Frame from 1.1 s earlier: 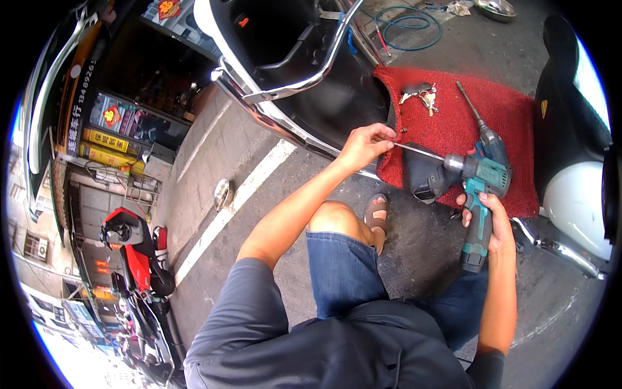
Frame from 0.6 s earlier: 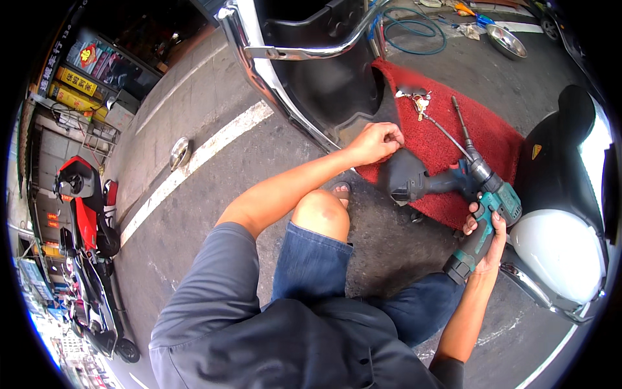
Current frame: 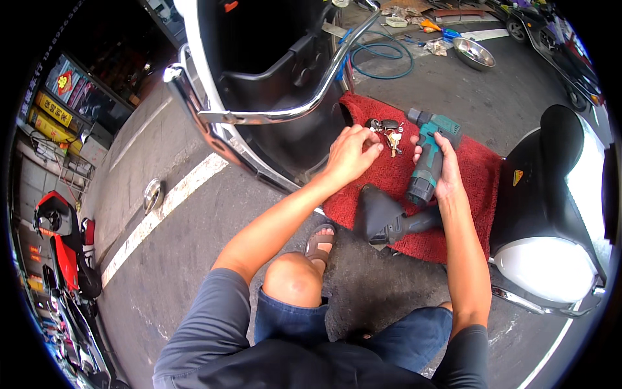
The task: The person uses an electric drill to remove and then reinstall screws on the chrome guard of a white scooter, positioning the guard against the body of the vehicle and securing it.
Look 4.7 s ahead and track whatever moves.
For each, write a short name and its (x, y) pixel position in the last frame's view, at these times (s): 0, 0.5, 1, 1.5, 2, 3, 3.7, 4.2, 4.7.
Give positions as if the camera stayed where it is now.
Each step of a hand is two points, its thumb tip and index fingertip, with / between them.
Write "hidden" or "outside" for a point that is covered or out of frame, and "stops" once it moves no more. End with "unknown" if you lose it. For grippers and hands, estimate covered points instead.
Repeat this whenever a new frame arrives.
teal cordless drill: (431, 148) (399, 132) (397, 133) (406, 122) (407, 117) stops
left hand: (380, 150)/(373, 141) (369, 129)/(355, 109) (371, 130)/(359, 104) (372, 131)/(359, 109) (369, 128)/(353, 110) (338, 96)/(340, 100) (332, 89)/(327, 88) stops
right hand: (436, 133)/(422, 134) (400, 118)/(391, 120) (398, 119)/(389, 122) (403, 110)/(396, 114) (401, 103)/(395, 108) (403, 103)/(396, 106) (408, 90)/(395, 99) (403, 88)/(389, 98) (407, 89)/(394, 99)

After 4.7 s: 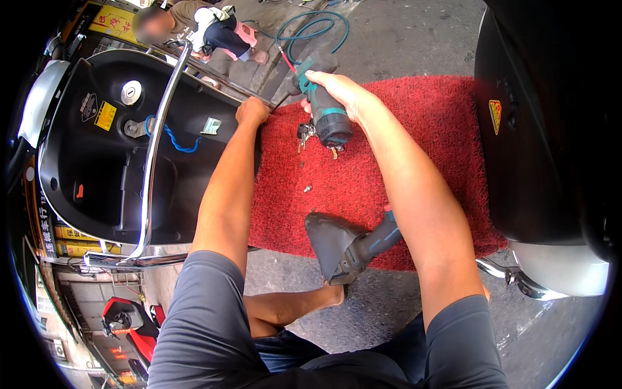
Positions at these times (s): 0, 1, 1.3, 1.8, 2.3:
teal cordless drill: (324, 100) (332, 95) (331, 95) (335, 95) (348, 101)
left hand: (263, 110)/(257, 108) (269, 110)/(261, 109) (268, 112)/(265, 114) (269, 110)/(268, 114) (295, 115)/(279, 110)
right hand: (306, 73)/(304, 91) (318, 68)/(314, 85) (319, 68)/(315, 84) (324, 68)/(320, 83) (330, 85)/(332, 93)

